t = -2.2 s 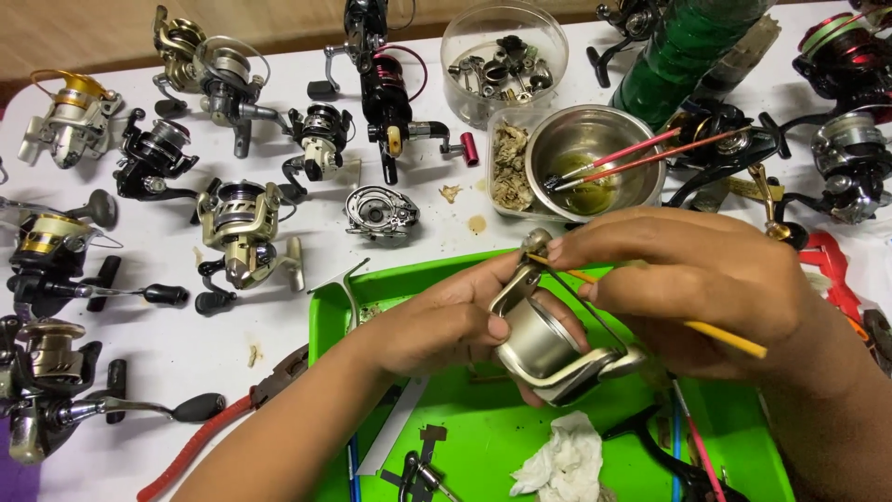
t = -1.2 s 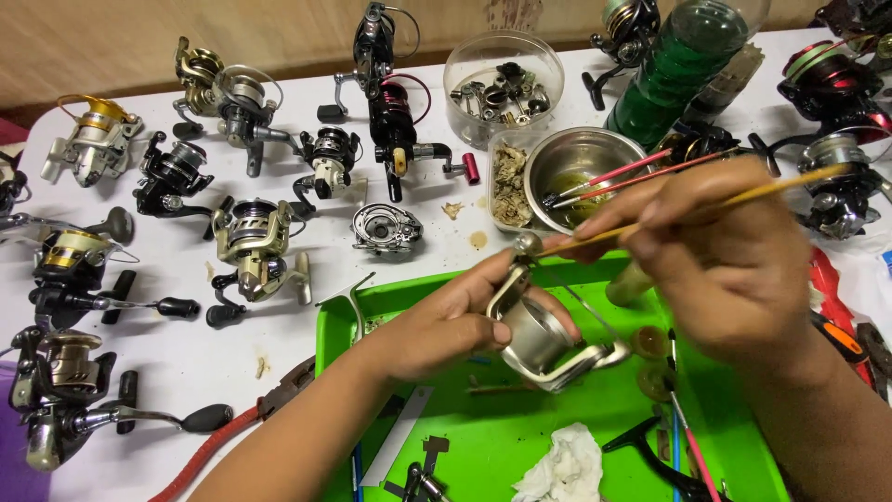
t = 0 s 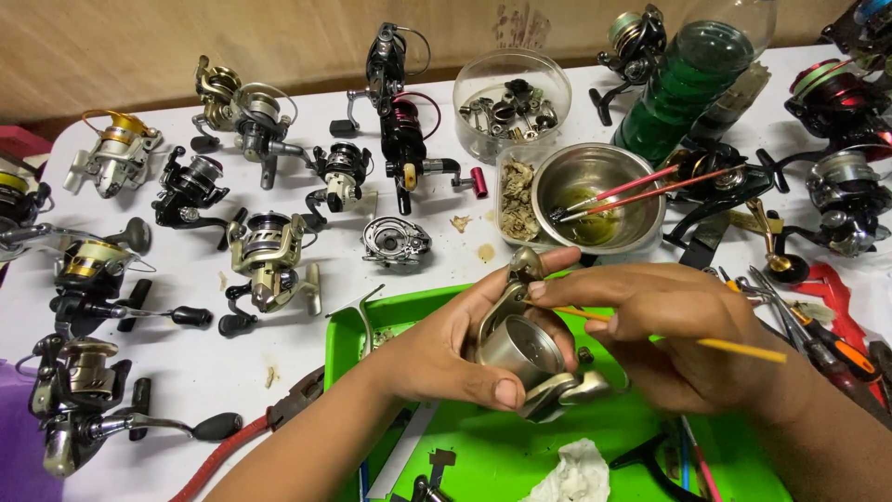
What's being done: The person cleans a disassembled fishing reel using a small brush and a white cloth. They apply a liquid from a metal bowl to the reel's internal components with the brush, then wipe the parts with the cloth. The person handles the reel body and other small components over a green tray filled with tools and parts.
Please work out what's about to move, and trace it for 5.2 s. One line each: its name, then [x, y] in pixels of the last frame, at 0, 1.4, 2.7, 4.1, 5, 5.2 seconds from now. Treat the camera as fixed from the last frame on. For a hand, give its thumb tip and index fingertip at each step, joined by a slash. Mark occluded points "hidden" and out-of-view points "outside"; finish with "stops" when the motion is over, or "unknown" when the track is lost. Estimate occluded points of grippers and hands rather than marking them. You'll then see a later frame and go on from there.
thin yellow brush stick: [662, 330] [670, 318] [659, 322] [674, 309] [670, 310] [673, 322]
right hand: [603, 341]/[609, 331] [612, 317]/[624, 323] [607, 328]/[608, 321] [630, 320]/[653, 312] [617, 318]/[637, 327] [622, 327]/[642, 343]

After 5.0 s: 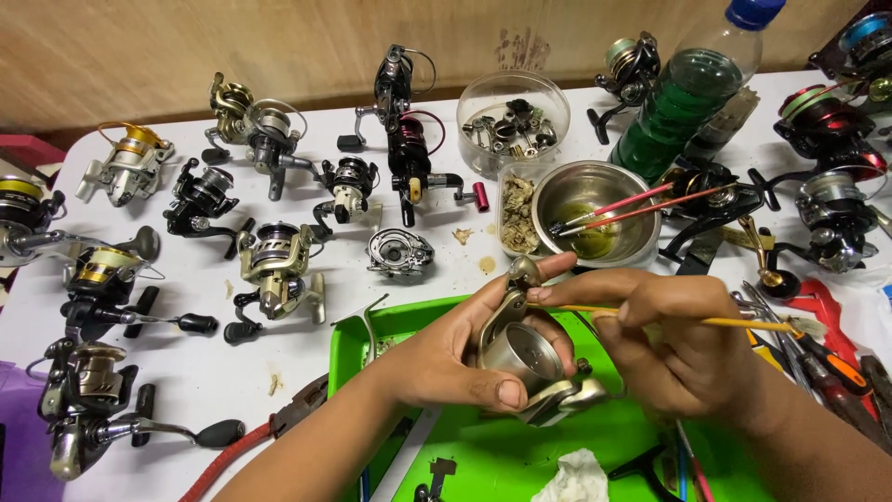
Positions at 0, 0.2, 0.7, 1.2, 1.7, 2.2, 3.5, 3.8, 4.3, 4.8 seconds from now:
silver fishing reel rotor with bail: [521, 358] [522, 365] [519, 365] [518, 366] [519, 367] [515, 363] [525, 370] [525, 371] [531, 365] [529, 339]
thin yellow brush stick: [663, 317] [666, 329] [660, 337] [669, 336] [667, 336] [682, 325] [672, 353] [674, 341] [674, 257] [703, 262]
left hand: [516, 390]/[565, 260] [520, 404]/[571, 265] [516, 402]/[571, 267] [513, 404]/[572, 267] [514, 402]/[573, 270] [511, 396]/[568, 264] [526, 405]/[575, 270] [527, 403]/[573, 268] [544, 407]/[575, 268] [559, 379]/[560, 247]
right hand: [613, 324]/[633, 333] [618, 333]/[637, 349] [613, 343]/[633, 337] [617, 340]/[631, 353] [617, 344]/[630, 345] [632, 329]/[663, 326] [613, 344]/[633, 360] [616, 337]/[642, 346] [636, 274]/[658, 263] [657, 272]/[691, 258]

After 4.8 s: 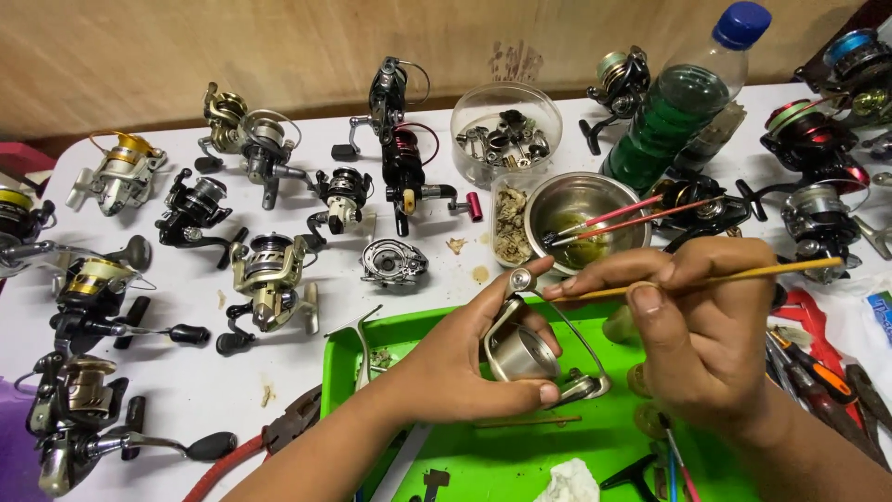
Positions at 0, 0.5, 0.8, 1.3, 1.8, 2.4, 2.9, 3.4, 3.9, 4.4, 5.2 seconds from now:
silver fishing reel rotor with bail: [523, 353] [500, 316] [494, 309] [492, 306] [500, 315] [500, 313] [502, 330] [509, 337] [511, 350] stops
thin yellow brush stick: [690, 282] [725, 285] [535, 436] [533, 446] [536, 454] [521, 480] [678, 384] [771, 255] [673, 286] [661, 300] [659, 336]
left hand: [552, 392]/[554, 262] [538, 343]/[504, 219] [527, 329]/[491, 216] [525, 325]/[489, 214] [535, 341]/[508, 220] [532, 340]/[506, 233] [534, 356]/[534, 257] [542, 367]/[542, 260] [526, 354]/[550, 295] [523, 351]/[550, 290] [531, 359]/[538, 283]
right hand: [647, 290]/[678, 278] [643, 330]/[643, 313] [554, 486]/[547, 478] [536, 482]/[545, 478] [538, 483]/[512, 470] outside/[542, 501] [627, 445]/[596, 450] [656, 292]/[665, 283] [592, 305]/[596, 292] [581, 310]/[581, 298] [577, 323]/[575, 313]

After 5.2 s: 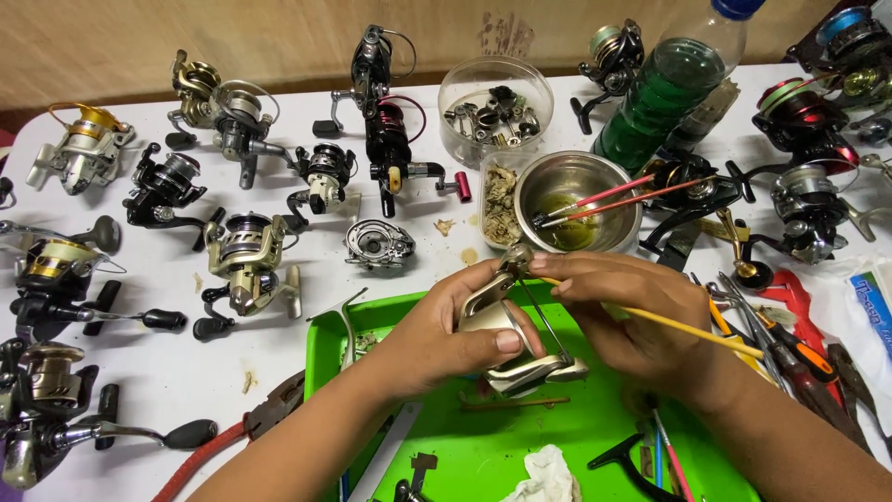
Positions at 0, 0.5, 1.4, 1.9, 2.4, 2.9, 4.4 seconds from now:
silver fishing reel rotor with bail: [499, 329] [509, 331] [512, 328] [513, 313] [522, 319] [524, 322] [499, 350]
thin yellow brush stick: [648, 315] [750, 255] [773, 251] [633, 435] outside stops
crumpled white cloth: [544, 478] [544, 478] [544, 478] [544, 478] [544, 478] [544, 478] outside
left hand: [516, 341]/[524, 264] [545, 369]/[523, 270] [544, 369]/[534, 247] [533, 351]/[518, 282] [524, 347]/[528, 288] [526, 341]/[532, 288] [463, 338]/[517, 313]
right hand: [563, 304]/[562, 293] [628, 274]/[642, 258] [634, 293]/[636, 274] outside [622, 338]/[600, 310] [621, 329]/[606, 294] outside

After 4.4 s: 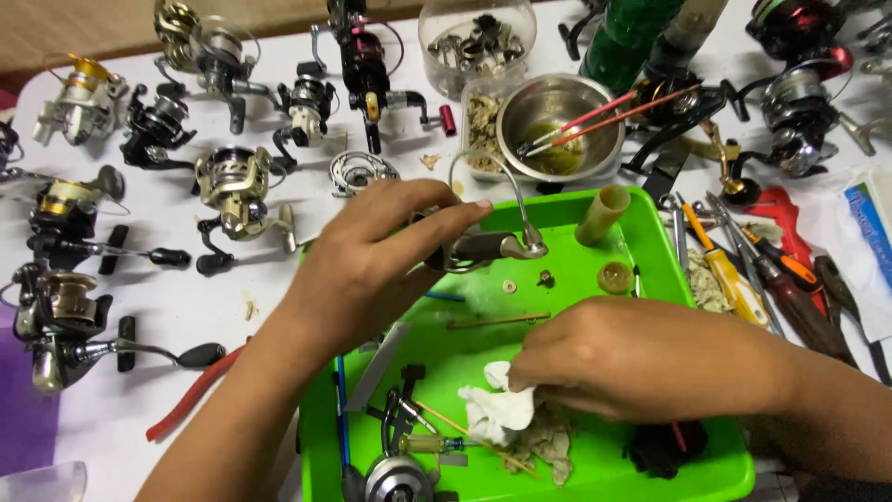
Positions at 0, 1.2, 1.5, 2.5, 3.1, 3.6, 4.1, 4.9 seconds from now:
silver fishing reel rotor with bail: [467, 248] [476, 246] [469, 251] [471, 211] [471, 218] [470, 215] [479, 225] [471, 217]
crumpled white cloth: [498, 406] [506, 238] [483, 240] [547, 187] [470, 229] [472, 229] [479, 246] [484, 206]
left hand: [436, 243]/[479, 206] [500, 275]/[491, 211] [484, 274]/[483, 216] [497, 250]/[465, 170] [501, 268]/[474, 196] [504, 266]/[479, 199] [504, 280]/[491, 199] [495, 276]/[476, 171]
right hand: [535, 395]/[538, 394] [519, 234]/[516, 217] [526, 248]/[479, 211] [568, 187]/[554, 171] [492, 255]/[482, 224] [500, 237]/[487, 219] [510, 265]/[489, 248] [501, 226]/[496, 207]

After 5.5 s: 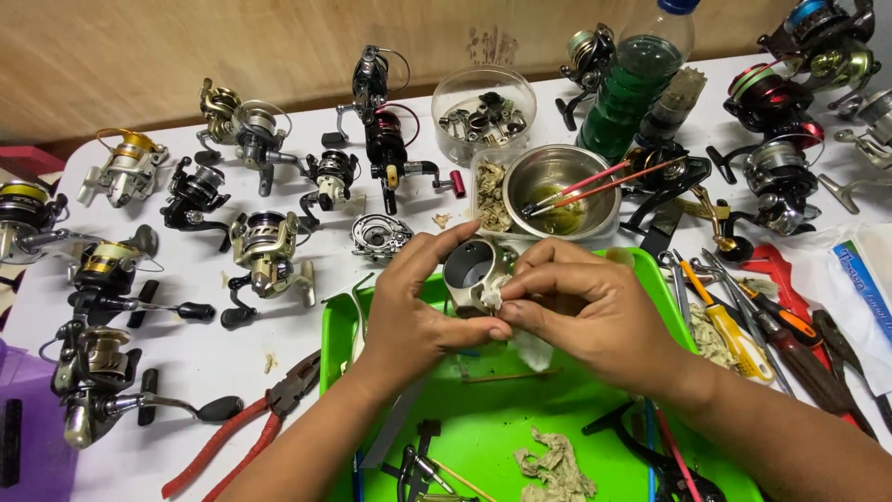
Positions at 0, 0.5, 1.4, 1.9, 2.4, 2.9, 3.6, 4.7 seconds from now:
silver fishing reel rotor with bail: [477, 275] [462, 282] [473, 302] [468, 300] [463, 296] [469, 305] [466, 300] [496, 281]
crumpled white cloth: [516, 318] [511, 296] [487, 305] [493, 306] [489, 303] [485, 318] [483, 298] [533, 245]
left hand: [509, 335]/[474, 224] [505, 325]/[491, 230] [514, 343]/[477, 272] [516, 330]/[474, 274] [524, 342]/[470, 277] [525, 351]/[483, 288] [522, 354]/[476, 277] [514, 331]/[507, 234]
right hand: [510, 310]/[501, 297] [523, 298]/[508, 259] [503, 327]/[492, 312] [515, 329]/[495, 311] [513, 326]/[493, 306] [516, 338]/[498, 321] [501, 326]/[495, 302] [542, 244]/[525, 226]

